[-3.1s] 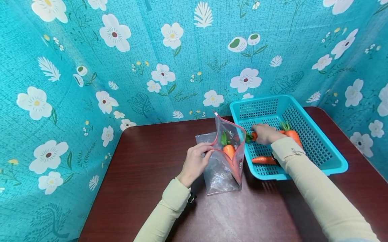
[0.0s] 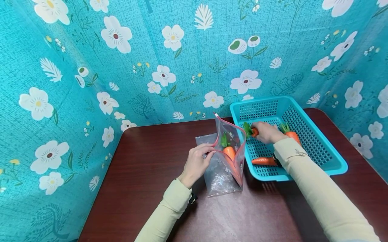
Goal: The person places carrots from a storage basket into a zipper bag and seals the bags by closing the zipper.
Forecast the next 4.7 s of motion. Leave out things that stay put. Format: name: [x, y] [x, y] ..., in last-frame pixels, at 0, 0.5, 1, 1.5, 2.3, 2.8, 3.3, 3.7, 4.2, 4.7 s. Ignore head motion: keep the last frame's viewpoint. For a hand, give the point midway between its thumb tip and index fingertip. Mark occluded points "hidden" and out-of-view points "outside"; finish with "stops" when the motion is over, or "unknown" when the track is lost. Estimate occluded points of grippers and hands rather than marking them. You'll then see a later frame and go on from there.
carrot with broad green leaves: [256, 132] [256, 129] [256, 126] [257, 123] [259, 121] [257, 117] [256, 113] [255, 111] [255, 107] [252, 108]
right hand: [257, 133] [254, 130] [256, 127] [257, 124] [259, 112] [261, 104] [262, 98] [262, 95] [265, 90] [261, 91]

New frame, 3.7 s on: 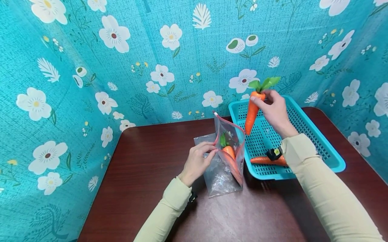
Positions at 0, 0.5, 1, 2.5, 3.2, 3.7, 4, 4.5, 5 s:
carrot with broad green leaves: [253, 110] [254, 106] [250, 107] [235, 127] [232, 134] [233, 145] [232, 145] [228, 145] [228, 145]
right hand: [260, 94] [263, 89] [260, 90] [236, 113] [233, 123] [237, 123] [241, 124] [246, 138] [249, 134]

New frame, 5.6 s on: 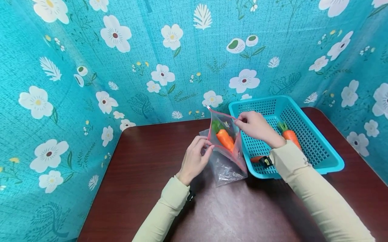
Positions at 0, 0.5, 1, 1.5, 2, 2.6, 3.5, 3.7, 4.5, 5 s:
right hand: [242, 125] [244, 125] [245, 127] [248, 129] [252, 127] [260, 114] [270, 107] [273, 110] [283, 126] [287, 129]

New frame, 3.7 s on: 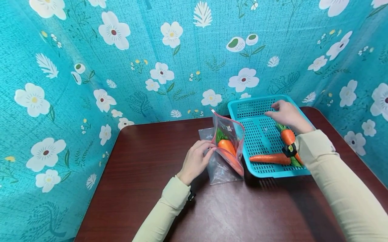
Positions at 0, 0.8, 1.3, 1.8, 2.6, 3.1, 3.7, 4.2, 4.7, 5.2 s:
carrot with short green stalks: [289, 138] [289, 138] [289, 138] [289, 141] [286, 141] [283, 142] stops
right hand: [273, 109] [282, 125] [286, 128] [285, 132] [283, 136] [281, 136] [280, 139] stops

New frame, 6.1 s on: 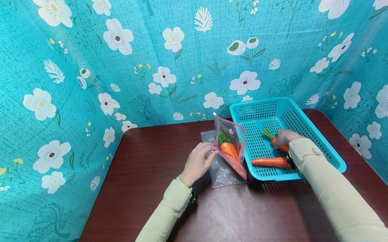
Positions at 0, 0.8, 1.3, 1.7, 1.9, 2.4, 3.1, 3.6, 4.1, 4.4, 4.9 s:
carrot with short green stalks: [283, 146] [279, 139] [277, 135] [274, 131] [272, 129] [266, 121] [263, 118] [262, 116] [263, 113] [264, 110] [264, 107]
right hand: [281, 142] [275, 134] [271, 124] [272, 116] [272, 114] [269, 106] [268, 101] [267, 100] [268, 96] [271, 93] [271, 90]

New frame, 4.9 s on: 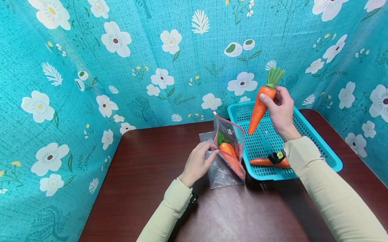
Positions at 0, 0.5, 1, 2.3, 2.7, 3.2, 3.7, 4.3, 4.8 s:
clear zipper bag with pink seal: [227, 153] [227, 153] [226, 153] [224, 155] [224, 154] [223, 156] [222, 158] [218, 158] [212, 153]
carrot with short green stalks: [261, 108] [257, 106] [249, 109] [236, 130] [234, 134] [228, 153] [227, 158] [217, 165] [206, 167]
left hand: [221, 151] [221, 151] [221, 151] [221, 149] [221, 149] [221, 149] [220, 150] [215, 141] [209, 130]
right hand: [268, 91] [265, 90] [255, 93] [239, 115] [236, 120] [235, 122] [243, 127] [249, 135] [245, 129]

